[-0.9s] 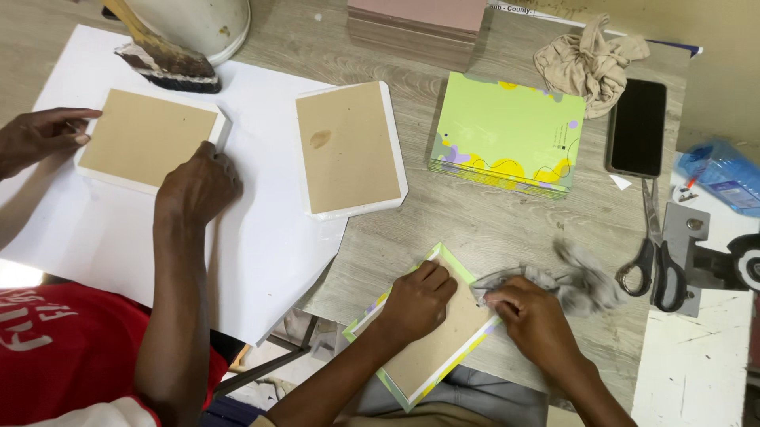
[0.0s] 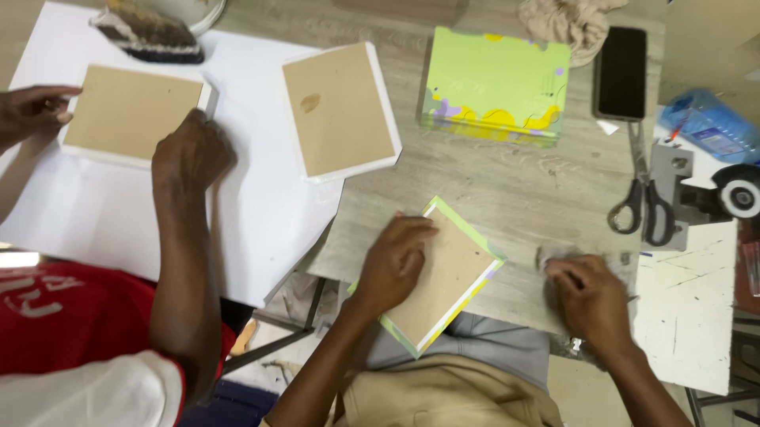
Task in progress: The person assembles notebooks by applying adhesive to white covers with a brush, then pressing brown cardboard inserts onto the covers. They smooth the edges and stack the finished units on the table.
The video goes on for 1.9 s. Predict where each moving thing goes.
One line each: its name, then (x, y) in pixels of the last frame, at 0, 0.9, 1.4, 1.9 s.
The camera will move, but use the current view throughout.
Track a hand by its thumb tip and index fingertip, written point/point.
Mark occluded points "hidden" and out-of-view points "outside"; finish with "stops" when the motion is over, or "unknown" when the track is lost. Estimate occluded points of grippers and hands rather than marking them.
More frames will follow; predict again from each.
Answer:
cardboard cover with green and yellow border: (430, 276) (434, 267) (440, 246) (491, 86)
crumpled grey cloth: (594, 285) (623, 271) stops
left hand: (412, 252)/(438, 235) (394, 318)/(406, 309) (377, 295)/(378, 320) (283, 180)/(265, 174)
right hand: (554, 278)/(548, 268) (512, 252)/(493, 270) (515, 273)/(517, 298) (566, 143)/(551, 158)

